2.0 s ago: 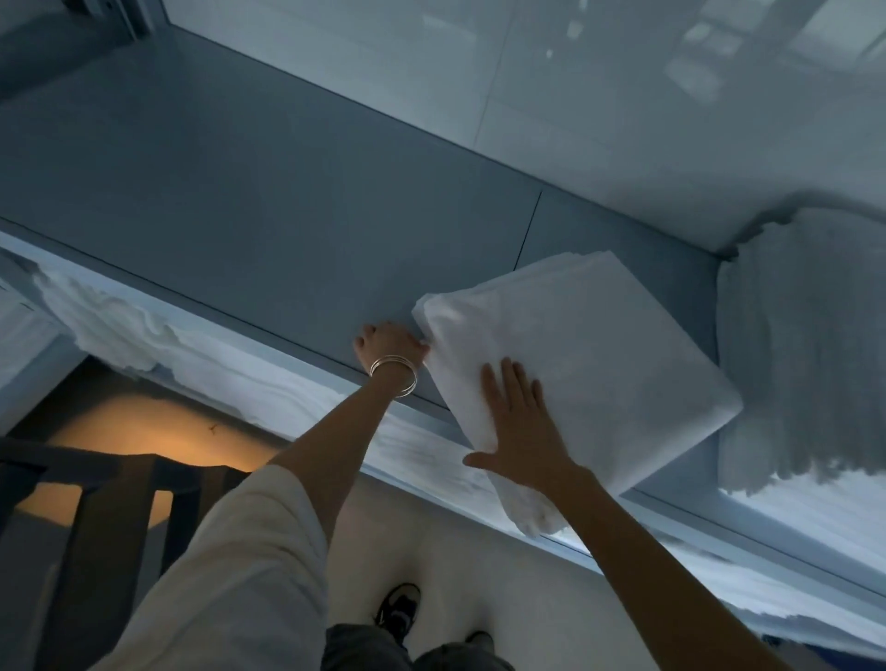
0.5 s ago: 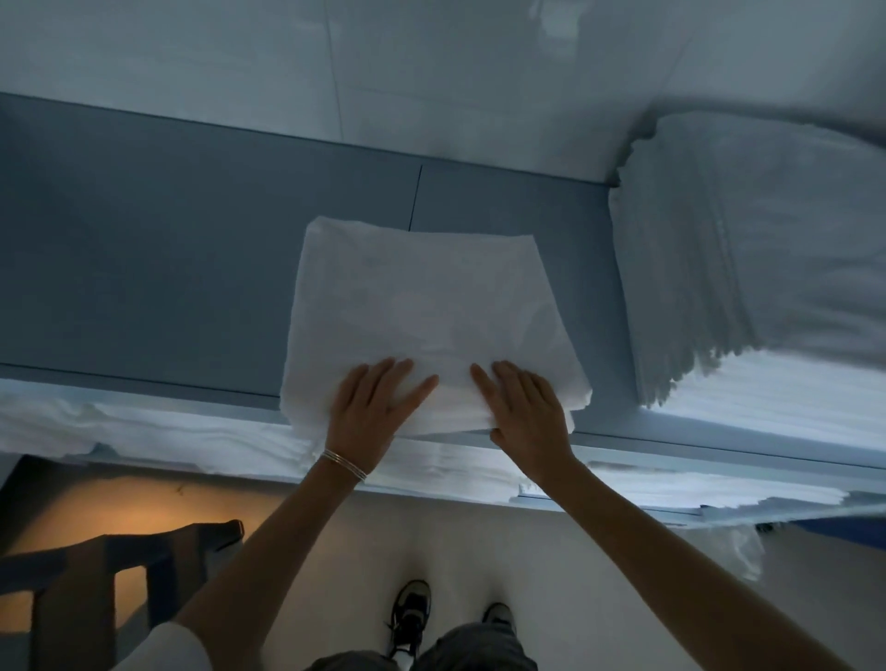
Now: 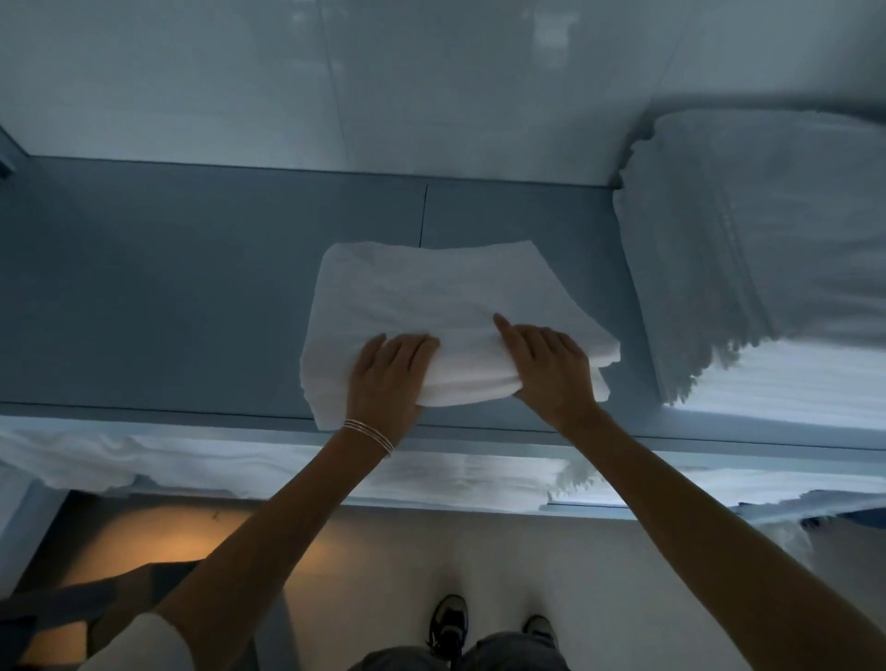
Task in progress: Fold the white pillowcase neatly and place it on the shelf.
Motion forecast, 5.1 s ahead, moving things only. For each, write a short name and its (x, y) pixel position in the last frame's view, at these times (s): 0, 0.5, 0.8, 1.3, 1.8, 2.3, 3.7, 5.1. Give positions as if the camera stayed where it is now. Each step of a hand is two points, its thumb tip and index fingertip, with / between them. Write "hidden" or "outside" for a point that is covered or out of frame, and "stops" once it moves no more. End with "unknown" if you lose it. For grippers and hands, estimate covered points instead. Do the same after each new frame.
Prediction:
folded white pillowcase: (450, 327) (448, 312) (464, 329) (601, 489) outside outside outside outside
left hand: (404, 404)/(425, 347) (379, 387)/(399, 319) (384, 407)/(411, 338) (470, 582)/(517, 472) outside outside outside outside
right hand: (519, 368)/(504, 314) (515, 375)/(504, 321) (530, 408)/(521, 334) (693, 634)/(686, 512) outside outside outside outside

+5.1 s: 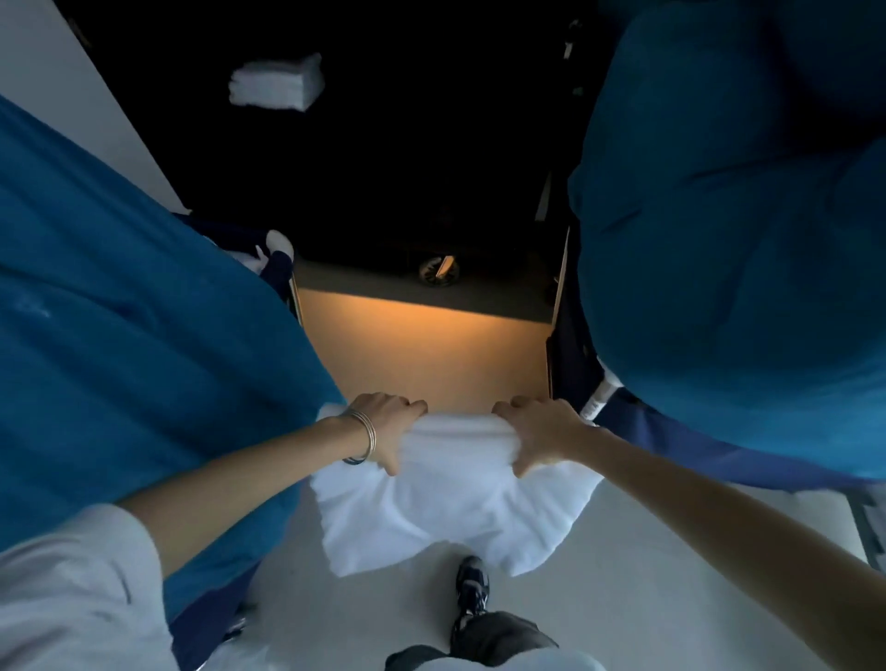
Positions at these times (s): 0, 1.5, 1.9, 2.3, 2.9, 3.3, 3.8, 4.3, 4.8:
folded white pillowcase: (457, 487) (417, 304) (407, 264) (388, 261) (370, 240) (368, 223) (383, 123) (397, 140) (399, 123)
left hand: (389, 462)/(413, 416) (357, 217)/(372, 197) (352, 182)/(361, 161) (332, 173)/(340, 159) (306, 158)/(315, 144) (313, 136)/(320, 123) (310, 37)/(315, 25) (321, 125)/(336, 98) (327, 117)/(344, 89)
right hand: (512, 467)/(493, 408) (430, 211)/(421, 192) (417, 175)/(408, 157) (391, 164)/(383, 151) (364, 145)/(357, 133) (367, 127)/(362, 115) (369, 72)/(366, 38) (376, 132)/(377, 105) (389, 122)/(381, 93)

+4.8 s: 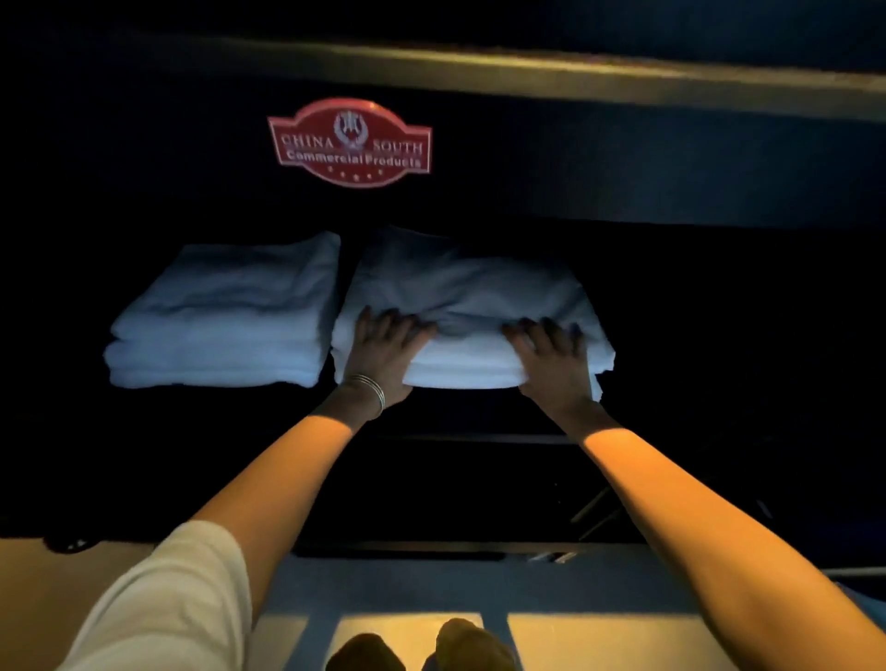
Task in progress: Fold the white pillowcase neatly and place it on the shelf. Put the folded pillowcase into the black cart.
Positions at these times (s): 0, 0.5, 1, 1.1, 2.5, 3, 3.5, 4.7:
left hand: (385, 408)/(421, 336) (400, 425)/(427, 348) (417, 401)/(425, 334) (410, 415)/(416, 348) outside outside unknown
right hand: (547, 414)/(516, 341) (547, 404)/(512, 343) (515, 405)/(510, 331) (521, 426)/(520, 353) outside unknown

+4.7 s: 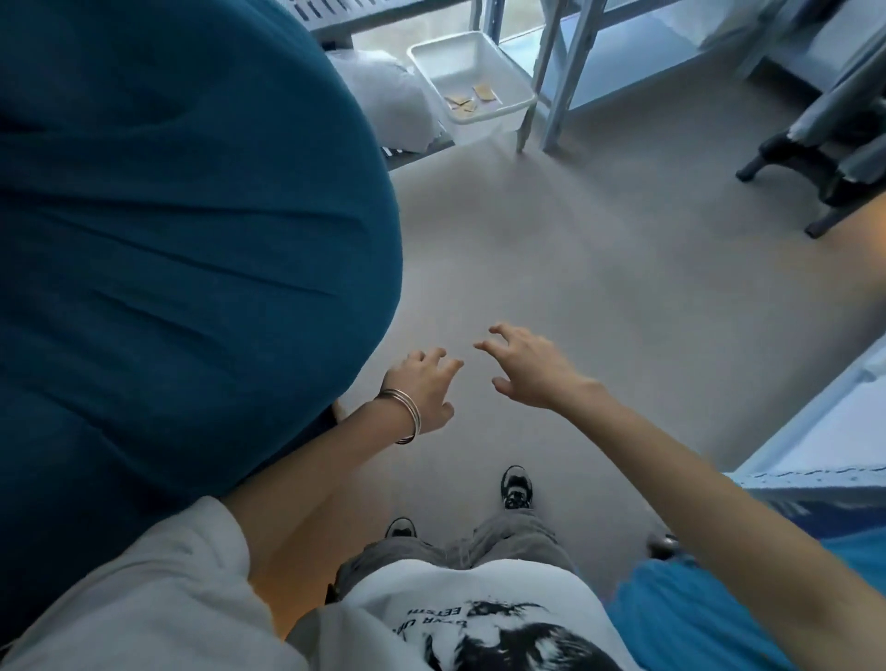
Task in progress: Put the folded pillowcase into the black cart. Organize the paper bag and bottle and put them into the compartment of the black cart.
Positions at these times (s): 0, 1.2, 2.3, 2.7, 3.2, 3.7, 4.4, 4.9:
left hand: (455, 396)/(460, 350) (531, 161)/(524, 131) (530, 14)/outside (508, 17)/(500, 4) (496, 35)/(487, 25) (496, 76)/(485, 71) (464, 121)/(459, 103) (457, 128)/(452, 106)
right hand: (493, 373)/(477, 335) (564, 150)/(543, 121) (566, 8)/outside outside (530, 16)/(517, 9) (513, 70)/(502, 64) (471, 104)/(460, 95) (465, 118)/(453, 115)

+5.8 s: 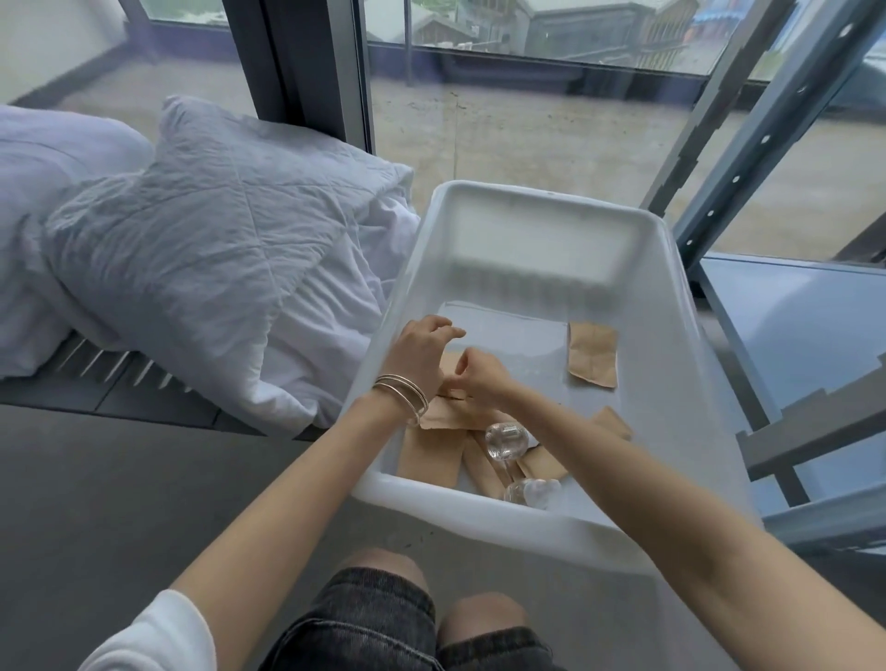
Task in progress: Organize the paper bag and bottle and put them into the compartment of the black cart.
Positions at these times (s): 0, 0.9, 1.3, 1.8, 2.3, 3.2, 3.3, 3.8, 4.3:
thick bunch of brown paper bags: (450, 412) (471, 451) (469, 453) (515, 403) (512, 392) (556, 401) (553, 395) (631, 334) (637, 335)
small bunch of brown paper bags: (584, 415) (584, 415) (584, 415) (584, 415) (584, 415) (584, 415) (584, 415) (584, 415) (592, 436)
left hand: (424, 350)/(458, 321) (442, 359)/(468, 349) (442, 360)/(469, 351) (440, 352)/(463, 343) (438, 347)/(463, 337) (446, 354)/(464, 343) (449, 353)/(468, 343) (581, 403)/(581, 345) (563, 430)/(580, 402)
right hand: (434, 379)/(459, 373) (465, 480)/(444, 416) (465, 487)/(452, 434) (496, 407)/(476, 376) (493, 409)/(462, 379) (562, 415)/(525, 377) (563, 412)/(523, 376) (622, 346)/(601, 325) (636, 339)/(611, 319)

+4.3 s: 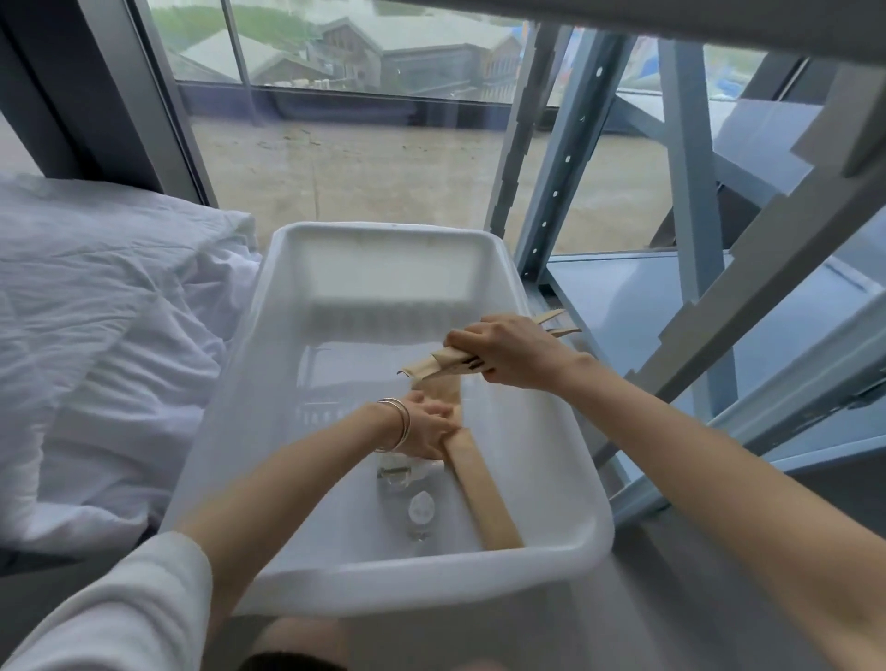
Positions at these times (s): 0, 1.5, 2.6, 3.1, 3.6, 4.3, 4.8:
thick bunch of brown paper bags: (479, 353) (464, 357) (474, 353) (451, 355) (460, 331) hidden hidden
small bunch of brown paper bags: (464, 457) (409, 490) (467, 493) (379, 466) (294, 431) hidden hidden
left hand: (443, 455)/(457, 422) (396, 487)/(400, 454) (448, 464)/(475, 463) (365, 446)/(381, 434) (281, 414)/(302, 393) unknown
right hand: (483, 355)/(458, 341) (458, 354)/(432, 340) (472, 352)/(449, 334) (446, 353)/(422, 336) (457, 348)/(425, 309) unknown

